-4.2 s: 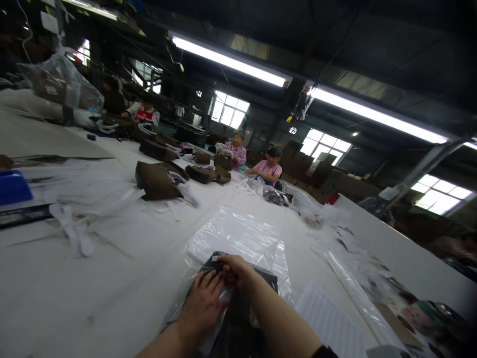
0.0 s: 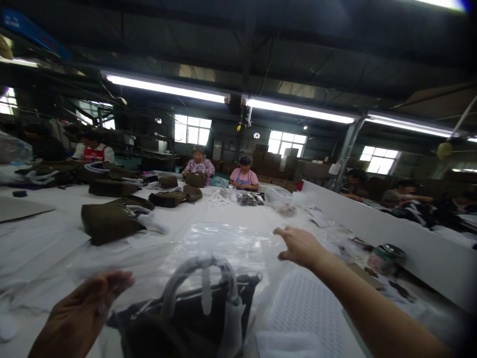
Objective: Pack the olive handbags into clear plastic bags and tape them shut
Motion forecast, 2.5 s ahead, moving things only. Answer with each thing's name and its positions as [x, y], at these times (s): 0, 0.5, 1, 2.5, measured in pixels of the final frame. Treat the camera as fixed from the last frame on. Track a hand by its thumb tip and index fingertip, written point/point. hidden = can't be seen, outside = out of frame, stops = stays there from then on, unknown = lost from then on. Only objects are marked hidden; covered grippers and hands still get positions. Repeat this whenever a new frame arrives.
olive handbag: [186, 323] [185, 329] [194, 280] [188, 308]
clear plastic bag: [190, 303] [187, 312] [198, 257] [189, 332]
right hand: [277, 258]/[271, 236] [303, 265]/[289, 238] [273, 205]/[272, 211] outside

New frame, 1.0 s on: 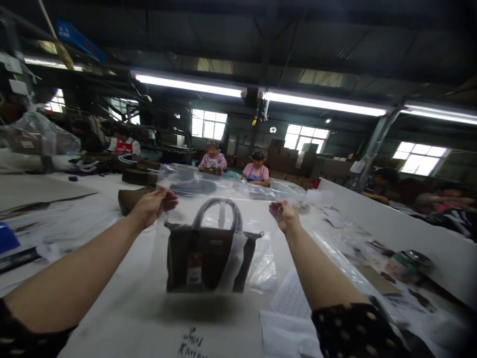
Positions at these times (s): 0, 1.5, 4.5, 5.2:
olive handbag: [209, 257] [204, 278] hidden [202, 294]
clear plastic bag: [212, 239] [204, 296] hidden [204, 318]
right hand: [283, 198]/[281, 203] [191, 330]/[193, 328] [366, 345]/outside [211, 278]/[214, 258]

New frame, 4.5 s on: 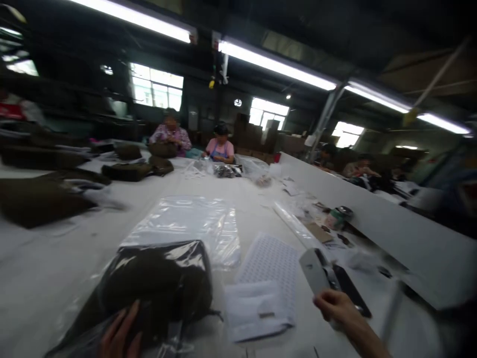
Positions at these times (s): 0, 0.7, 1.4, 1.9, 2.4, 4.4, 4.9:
olive handbag: hidden [140, 307] [156, 285] [148, 296] [147, 314] hidden [152, 313]
clear plastic bag: hidden [143, 337] [155, 295] [140, 320] [125, 353] hidden [144, 334]
right hand: [311, 299]/[318, 312] [154, 282]/[158, 257] unknown

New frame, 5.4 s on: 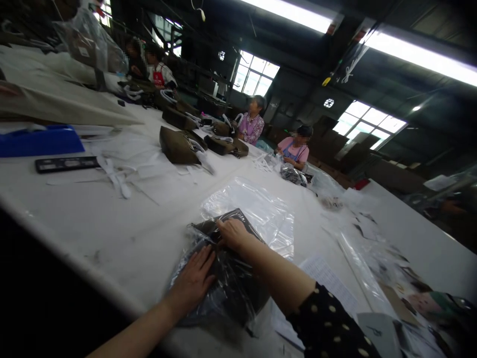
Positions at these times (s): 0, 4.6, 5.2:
olive handbag: [181, 147] [195, 326] [184, 333]
right hand: [222, 245]/[221, 228] [263, 308]/[255, 280] [238, 289]/[238, 261]

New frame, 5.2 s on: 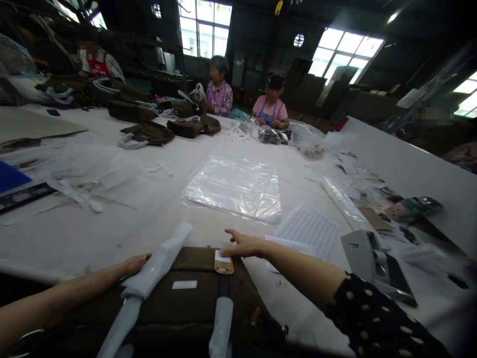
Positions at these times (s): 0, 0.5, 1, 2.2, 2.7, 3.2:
olive handbag: [179, 303] [214, 241] [218, 256] [218, 232] stops
right hand: [221, 256]/[223, 233] [240, 227]/[242, 210] [239, 237]/[242, 222] [251, 202]/[243, 189] [270, 207]/[265, 208] [272, 205]/[273, 206]

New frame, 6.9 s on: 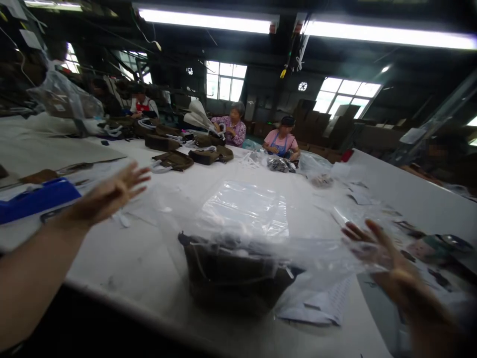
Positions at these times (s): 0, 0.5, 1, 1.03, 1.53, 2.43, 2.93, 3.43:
olive handbag: [237, 273] [239, 278] [238, 249] [240, 240] [237, 244] [263, 243] stops
clear plastic bag: [238, 259] [236, 281] [240, 234] [241, 226] [235, 263] [252, 255] stops
white label sheet: [313, 303] [313, 303] [313, 303] [313, 303] [313, 303] [293, 302] [293, 308] [296, 305]
left hand: [133, 183]/[149, 172] [131, 256]/[161, 222] [192, 179]/[195, 185] [192, 177]/[195, 184] [196, 274]/[196, 283] [300, 285]/[298, 286] [318, 312]/[318, 325] unknown
right hand: [390, 266]/[359, 223] [321, 275]/[318, 266] [308, 193]/[307, 204] [312, 191]/[310, 202] [281, 266]/[281, 282] [317, 313]/[316, 297] [336, 312]/[329, 305] [324, 321]/[327, 315]

